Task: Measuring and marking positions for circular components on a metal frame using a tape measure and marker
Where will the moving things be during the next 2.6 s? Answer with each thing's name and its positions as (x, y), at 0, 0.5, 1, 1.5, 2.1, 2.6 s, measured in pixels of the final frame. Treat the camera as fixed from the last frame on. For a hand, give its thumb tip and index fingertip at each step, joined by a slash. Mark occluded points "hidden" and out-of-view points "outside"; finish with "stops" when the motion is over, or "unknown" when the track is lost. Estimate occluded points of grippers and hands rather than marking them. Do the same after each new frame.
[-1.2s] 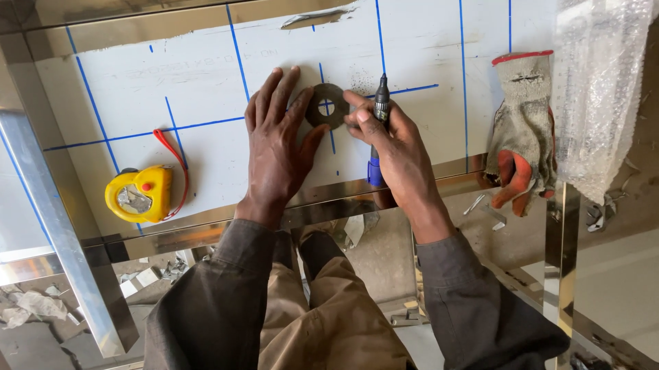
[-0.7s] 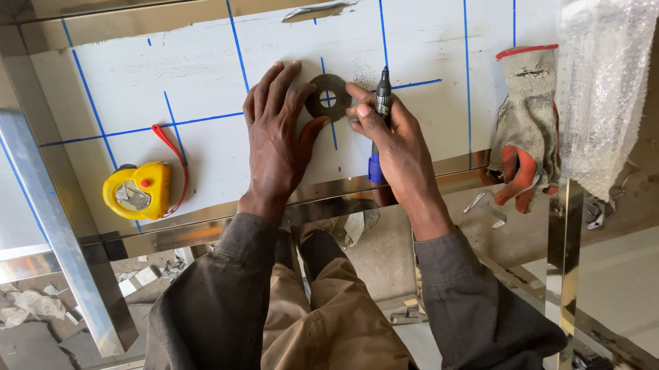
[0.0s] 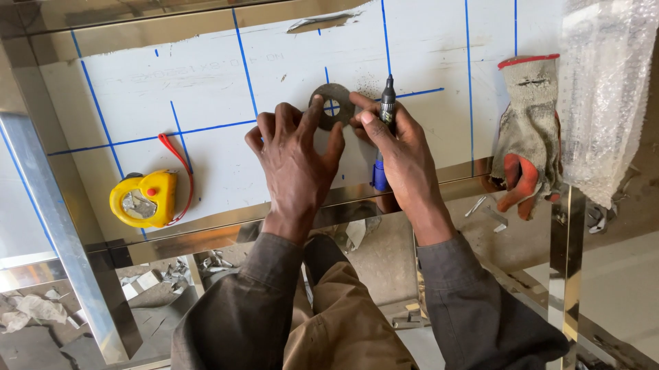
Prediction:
black marker with blue cap: (385, 133) (415, 98) (438, 32) (384, 26) (381, 31) (395, 40)
right hand: (364, 114)/(361, 114) (419, 71)/(432, 24) (404, 42)/(400, 15) (345, 47)/(348, 54) (340, 52)/(344, 61) (353, 60)/(357, 64)

